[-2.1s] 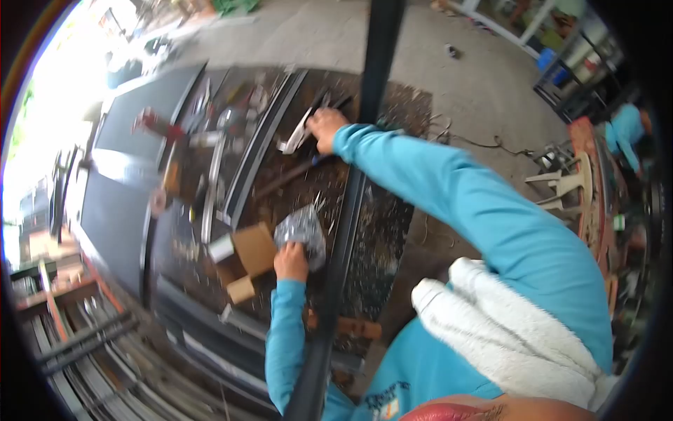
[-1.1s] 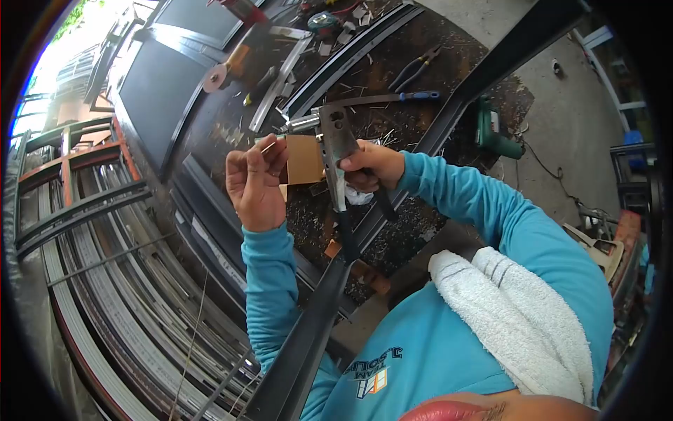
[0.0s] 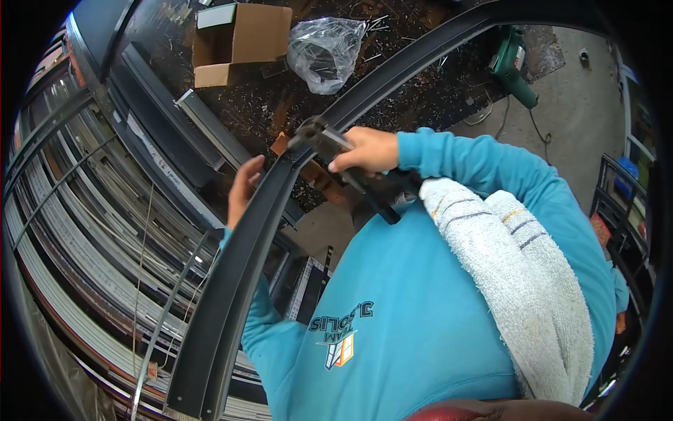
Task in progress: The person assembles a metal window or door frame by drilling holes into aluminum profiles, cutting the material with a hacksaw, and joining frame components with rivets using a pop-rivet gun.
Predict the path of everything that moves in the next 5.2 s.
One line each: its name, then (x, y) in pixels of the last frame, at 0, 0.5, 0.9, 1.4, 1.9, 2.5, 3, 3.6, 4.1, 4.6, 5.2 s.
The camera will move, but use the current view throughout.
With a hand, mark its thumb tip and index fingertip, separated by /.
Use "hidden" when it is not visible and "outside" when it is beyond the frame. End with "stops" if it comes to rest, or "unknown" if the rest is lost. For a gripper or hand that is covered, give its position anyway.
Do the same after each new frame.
hand pop-rivet gun: (342, 160) (335, 177) (334, 184) (334, 176) (334, 193) (500, 213) hidden hidden hidden hidden hidden
green electric drill: (512, 65) (512, 65) (512, 65) (512, 65) (512, 65) (512, 65) (512, 65) (512, 65) hidden hidden (558, 156)
dark U-shaped aluminum frame: (379, 82) (378, 81) (371, 84) (366, 84) (367, 86) (355, 100) (340, 109) (324, 121) (322, 131) (334, 114) (348, 102)
left hand: (267, 182)/(257, 157) (307, 166)/(275, 157) (303, 166)/(275, 158) (306, 164)/(275, 156) (306, 163)/(276, 157) (300, 174)/(282, 155) unknown
right hand: (332, 168)/(345, 173) (316, 178)/(332, 182) (330, 169)/(319, 184) (360, 193)/(363, 191) (357, 223)/(329, 231) (539, 232)/(534, 219) unknown

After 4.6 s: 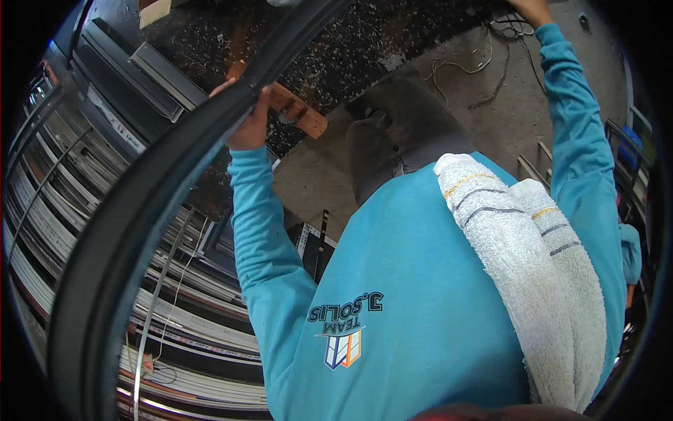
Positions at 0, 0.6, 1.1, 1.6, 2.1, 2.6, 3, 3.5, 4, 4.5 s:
green electric drill: hidden (588, 68) (323, 19) (310, 20) (282, 22) (272, 21) (280, 17) (290, 10) (287, 17) outside
dark U-shaped aluminum frame: (300, 23) outside outside outside outside outside outside outside outside outside
left hand: (268, 87)/(238, 80) (268, 87)/(226, 78) (269, 86)/(227, 79) (265, 87)/(226, 82) (258, 88)/(230, 85) (252, 90)/(229, 88) (252, 87)/(229, 85) (250, 95)/(231, 87) (265, 84)/(231, 83) (270, 86)/(234, 73)

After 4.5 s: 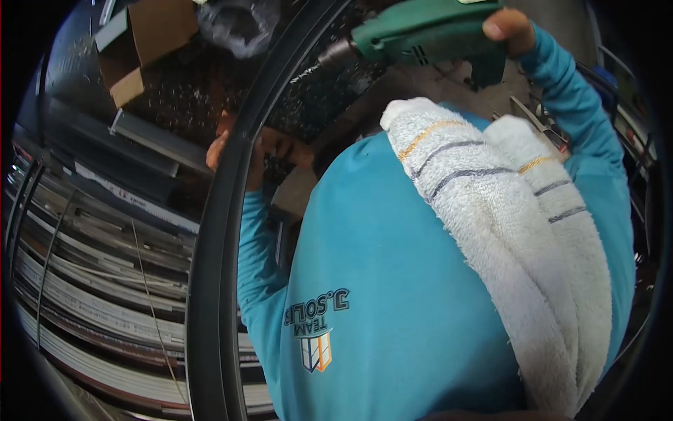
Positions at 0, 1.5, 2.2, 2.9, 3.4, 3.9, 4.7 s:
hand pop-rivet gun: hidden outside outside (170, 27) (177, 15) (307, 94) (310, 144)
green electric drill: (431, 34) outside stops
dark U-shaped aluminum frame: (294, 42) (278, 53) (278, 53) (278, 53) (278, 53) (278, 53) (286, 27)
left hand: (261, 136)/(227, 136) (146, 60)/(143, 49) (140, 79)/(138, 70) unknown
right hand: (475, 35)/(416, 24) outside outside (108, 104)/(95, 100) (155, 100)/(123, 82) (281, 122)/(287, 110) (269, 144)/(288, 153)

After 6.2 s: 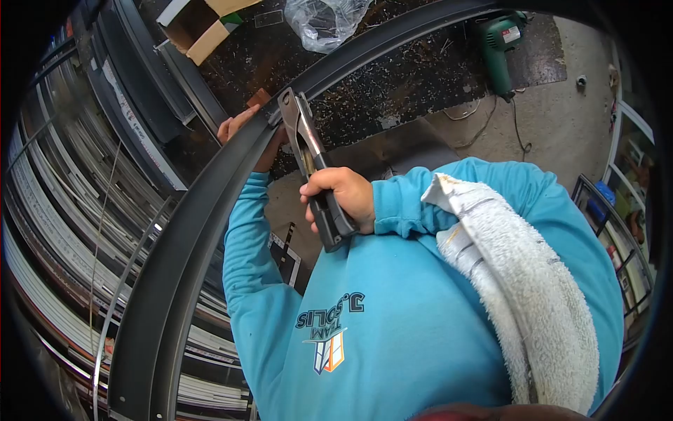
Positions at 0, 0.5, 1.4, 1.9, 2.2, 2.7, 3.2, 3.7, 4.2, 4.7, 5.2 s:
hand pop-rivet gun: (313, 163) (353, 115) (435, 112) outside outside stops
green electric drill: (500, 44) (500, 44) (500, 44) (500, 44) (501, 41) (507, 58) (513, 48) (519, 37) stops
dark U-shaped aluminum frame: (357, 47) (353, 93) (461, 111) (441, 106) (375, 67) (391, 57) (409, 75) (468, 60) (451, 61) (397, 30) (412, 30)
orange-brown wooden block: (271, 116) (271, 116) (271, 116) (271, 116) (271, 116) (271, 116) (271, 116) (271, 116) (271, 116) (285, 122) (278, 106)
left hand: (280, 123)/(260, 109) (283, 122)/(259, 106) (302, 125)/(293, 106) (283, 129)/(265, 110) (280, 129)/(256, 108) (278, 130)/(257, 109) (275, 128)/(259, 113) (275, 133)/(258, 116) (268, 138)/(252, 120) (311, 138)/(288, 141) (303, 132)/(280, 132)
right hand: (303, 189)/(303, 200) (399, 154)/(381, 148) (460, 212)/(467, 192) (379, 38)/(368, 6) (479, 60)/(522, 45) (484, 74)/(533, 59) (496, 64)/(537, 48) (541, 7)/outside unknown

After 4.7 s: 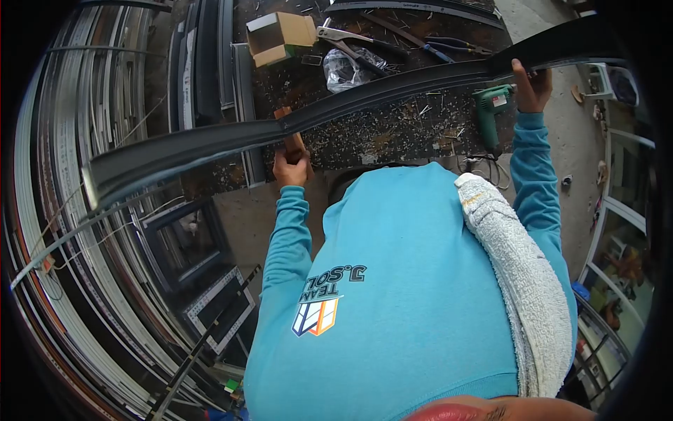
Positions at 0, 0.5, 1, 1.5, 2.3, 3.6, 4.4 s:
dark U-shaped aluminum frame: (389, 87) (390, 92) (348, 128) (425, 181) (465, 213) (465, 307) (461, 311)
orange-brown wooden block: (292, 142) (292, 130) (306, 119) (301, 126) (292, 139) stops
left hand: (307, 152)/(290, 150) (303, 148)/(287, 142) (311, 133)/(293, 127) unknown
right hand: (514, 58)/(525, 53) (541, 37)/(559, 39) unknown

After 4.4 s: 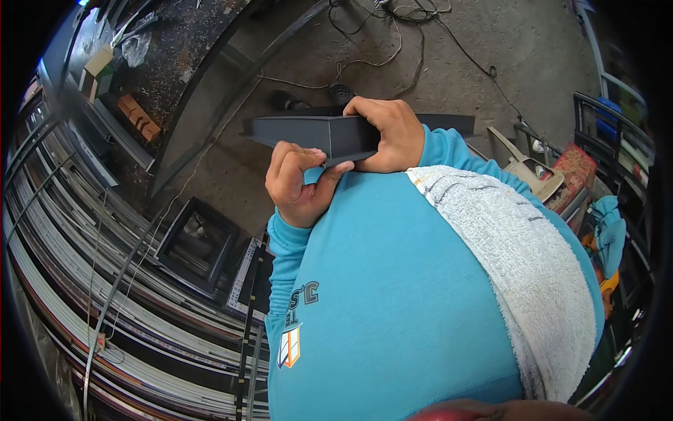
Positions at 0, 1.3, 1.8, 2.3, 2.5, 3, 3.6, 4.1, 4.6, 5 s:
dark U-shaped aluminum frame: (331, 135) (332, 136) (321, 132) (328, 143) (322, 148) (324, 156) (326, 151) (339, 130) (249, 56) (257, 49)
left hand: (353, 165)/(318, 161) (351, 159)/(319, 157) (329, 169)/(293, 146) (329, 171)/(298, 150) (339, 185)/(313, 175) (343, 187)/(319, 191) (338, 196)/(304, 176) (318, 135)/(328, 121) (193, 162)/(224, 71) (287, 99)/(243, 44)
right hand: (353, 157)/(351, 120) (350, 157)/(350, 119) (349, 150)/(337, 112) (356, 157)/(338, 119) (355, 163)/(335, 126) (353, 170)/(334, 133) (359, 162)/(336, 126) (370, 138)/(320, 102) (329, 194)/(335, 71) (392, 49)/outside

